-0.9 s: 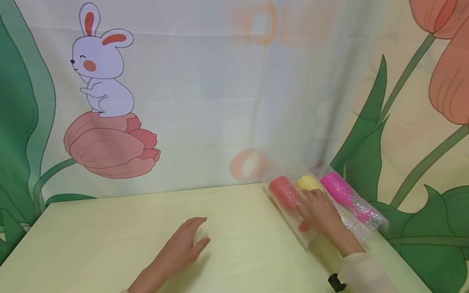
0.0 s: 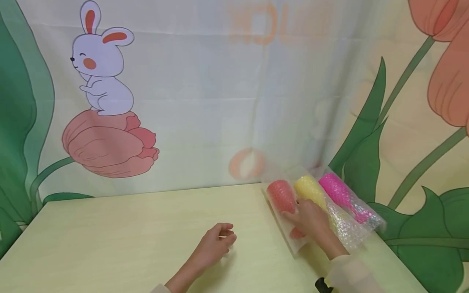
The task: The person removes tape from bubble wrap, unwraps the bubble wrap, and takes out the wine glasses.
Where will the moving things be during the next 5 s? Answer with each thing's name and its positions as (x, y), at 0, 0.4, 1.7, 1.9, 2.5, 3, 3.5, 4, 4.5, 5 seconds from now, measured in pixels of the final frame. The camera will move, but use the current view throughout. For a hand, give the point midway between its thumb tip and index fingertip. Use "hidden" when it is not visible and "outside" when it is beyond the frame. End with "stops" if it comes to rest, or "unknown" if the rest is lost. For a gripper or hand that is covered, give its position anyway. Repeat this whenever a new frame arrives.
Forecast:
red plastic wine glass: (287, 208) (272, 216) (229, 233) (225, 234) (212, 234) stops
clear bubble wrap sheet: (289, 213) (274, 223) (230, 242) (226, 244) (213, 244) stops
left hand: (230, 222) (231, 224) (219, 224) (215, 226) (203, 225) (199, 225) (203, 229) (213, 240) (213, 244) (215, 243)
right hand: (277, 205) (265, 209) (231, 227) (226, 229) (214, 233) (212, 236) (217, 240) (221, 248) (229, 248) (225, 244)

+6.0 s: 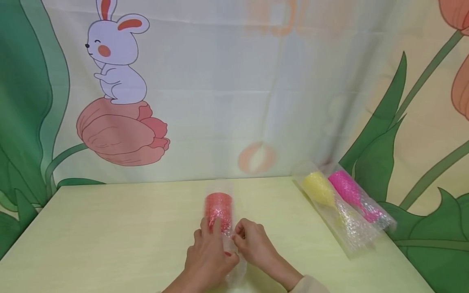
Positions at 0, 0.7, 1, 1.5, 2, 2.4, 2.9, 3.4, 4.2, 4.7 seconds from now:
right hand: (229, 227) (229, 218) (229, 220) (224, 220) (229, 217) (227, 213) (229, 210) (230, 211) (229, 209) (224, 206)

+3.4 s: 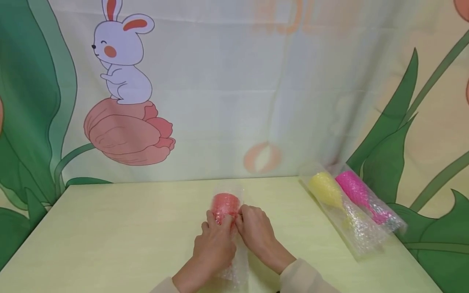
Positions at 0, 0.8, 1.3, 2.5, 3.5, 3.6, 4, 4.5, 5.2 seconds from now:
left hand: (228, 221) (229, 219) (223, 220) (229, 226) (230, 227) (231, 228) (229, 226) (227, 216) (215, 212)
right hand: (236, 211) (234, 209) (229, 206) (224, 206) (228, 205) (229, 205) (228, 203) (225, 202) (219, 201)

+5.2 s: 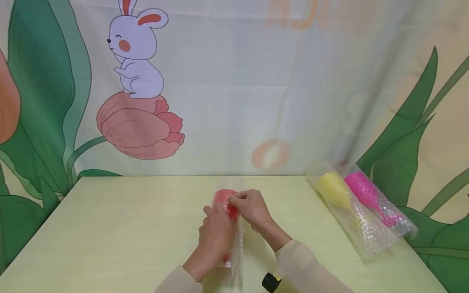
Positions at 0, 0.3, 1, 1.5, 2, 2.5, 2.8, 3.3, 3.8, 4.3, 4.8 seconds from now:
left hand: (222, 208) (222, 203) stops
right hand: (226, 198) (226, 196) (227, 196) (229, 195) (231, 194) (233, 195) (233, 194) (236, 195) (236, 190) (230, 201) (232, 200)

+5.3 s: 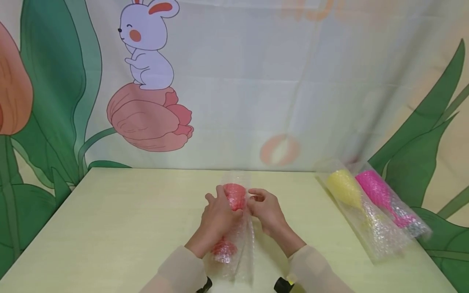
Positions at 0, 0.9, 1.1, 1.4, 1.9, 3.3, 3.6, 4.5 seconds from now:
red plastic wine glass: (231, 215) (232, 214) (231, 214) (231, 214) (229, 213) (223, 213) (223, 213) (219, 213)
left hand: (228, 195) (230, 195) (230, 194) (236, 193) (235, 189) (224, 189) (225, 191) (220, 189)

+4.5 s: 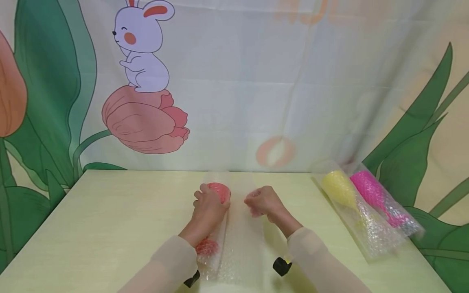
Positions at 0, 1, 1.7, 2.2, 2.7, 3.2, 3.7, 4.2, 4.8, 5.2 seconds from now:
red plastic wine glass: (215, 214) (212, 213) (211, 214) (211, 213) (209, 213) (206, 213) (204, 213) (204, 213) (202, 213) (200, 213)
clear bubble wrap sheet: (232, 227) (232, 229) (232, 230) (231, 230) (230, 230) (228, 231) (226, 231) stops
left hand: (216, 191) (211, 190) (210, 191) (210, 190) (206, 190) (203, 188) (204, 186) (205, 187) (201, 186) (203, 189)
right hand: (239, 196) (249, 207) (251, 206) (237, 211) (233, 216) (229, 218) (225, 219) (220, 218) (218, 222) (217, 221)

